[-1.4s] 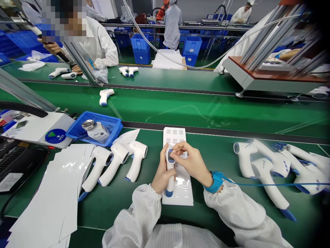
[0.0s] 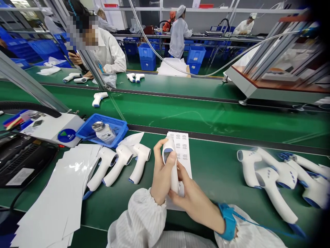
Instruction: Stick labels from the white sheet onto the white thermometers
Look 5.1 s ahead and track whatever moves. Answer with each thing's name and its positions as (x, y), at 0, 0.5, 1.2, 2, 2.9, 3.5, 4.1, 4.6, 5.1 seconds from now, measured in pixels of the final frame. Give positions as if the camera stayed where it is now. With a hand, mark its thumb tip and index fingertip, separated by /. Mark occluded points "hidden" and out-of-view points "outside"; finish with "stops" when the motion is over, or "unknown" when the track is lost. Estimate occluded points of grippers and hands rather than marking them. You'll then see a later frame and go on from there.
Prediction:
white and blue thermometer: (172, 167) (182, 110) (93, 104) stops
white and blue thermometer: (248, 165) (248, 165) (225, 155) (178, 172) (175, 173) stops
left hand: (173, 150)/(167, 142) (182, 165)/(175, 147) (181, 158)/(176, 147) (181, 160)/(169, 147) (181, 162)/(170, 147) (182, 164)/(171, 146) (182, 166)/(171, 146) (175, 162)/(170, 148) (177, 166)/(169, 148)
right hand: (168, 193)/(171, 159) (183, 121)/(185, 117) (221, 164)/(225, 155) (189, 157)/(187, 155) (182, 170)/(181, 172) (178, 156)/(177, 157) (177, 155)/(176, 156) (177, 154)/(175, 156) (173, 156)/(173, 151)

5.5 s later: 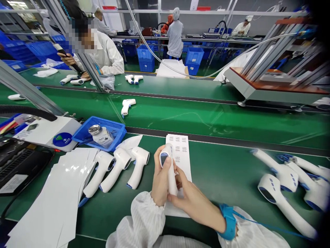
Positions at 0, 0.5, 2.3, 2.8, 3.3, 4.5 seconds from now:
white and blue thermometer: (170, 169) (184, 112) (141, 114) stops
white and blue thermometer: (281, 200) (281, 200) hidden hidden (57, 235) (176, 180)
left hand: (167, 156)/(164, 146) (156, 170)/(151, 154) unknown
right hand: (170, 198)/(170, 164) (182, 119)/(186, 113) (180, 205)/(176, 192) unknown

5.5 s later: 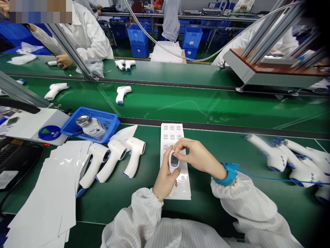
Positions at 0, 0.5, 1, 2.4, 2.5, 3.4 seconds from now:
white and blue thermometer: (173, 167) (173, 171) (172, 171) (168, 164) (167, 170) (173, 96)
left hand: (179, 168)/(171, 145) (174, 164)/(171, 146) (173, 163)/(170, 147) (166, 154)/(166, 144) (166, 153)/(166, 143) (166, 154)/(162, 142)
right hand: (176, 154)/(176, 156) (176, 154)/(175, 156) (176, 154)/(175, 156) (174, 159)/(178, 154) (177, 153)/(180, 147) (173, 106)/(175, 100)

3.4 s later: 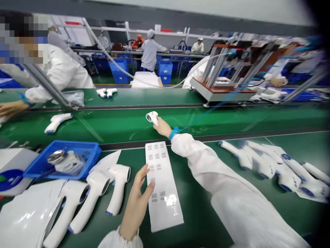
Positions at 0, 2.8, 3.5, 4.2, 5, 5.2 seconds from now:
white and blue thermometer: (153, 118) (75, 126) stops
white and blue thermometer: (239, 155) hidden (150, 178) (160, 185) (160, 186) (160, 189)
right hand: (154, 127)/(156, 122) (165, 168)/(162, 166) (163, 177)/(163, 181) (159, 172)/(161, 175) (158, 171)/(159, 173) (158, 171)/(158, 173)

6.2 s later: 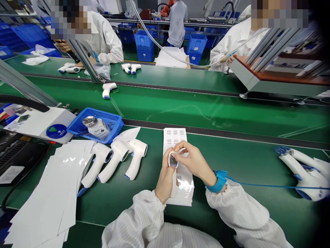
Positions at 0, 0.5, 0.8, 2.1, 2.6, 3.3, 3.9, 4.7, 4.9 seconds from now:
white and blue thermometer: (173, 172) (172, 164) (172, 164) (158, 153) (133, 101) stops
white and blue thermometer: (303, 178) (303, 178) (303, 178) (303, 178) (303, 178) (228, 151) outside (62, 240) (97, 210)
left hand: (173, 161)/(171, 149) (170, 156)/(172, 148) (170, 156)/(173, 148) (165, 149)/(148, 134) (162, 151)/(158, 143) (190, 154)/(183, 146) outside unknown
right hand: (174, 153)/(175, 153) (177, 152)/(178, 154) (177, 158)/(180, 162) (167, 156)/(164, 146) (193, 114)/(195, 108) (213, 158)/(205, 149) unknown

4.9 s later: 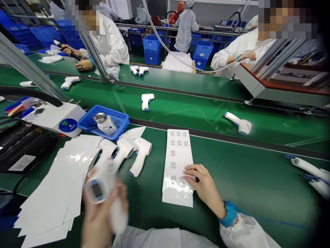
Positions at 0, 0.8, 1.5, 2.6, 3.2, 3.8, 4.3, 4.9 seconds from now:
white and blue thermometer: (107, 198) (148, 183) (174, 173) stops
right hand: (186, 175)/(184, 175) (185, 182)/(184, 186) (177, 156)/(177, 158) (179, 163)/(180, 163) (178, 157)/(179, 154) (178, 156)/(179, 153) (178, 156)/(178, 153) (173, 156)/(172, 152)

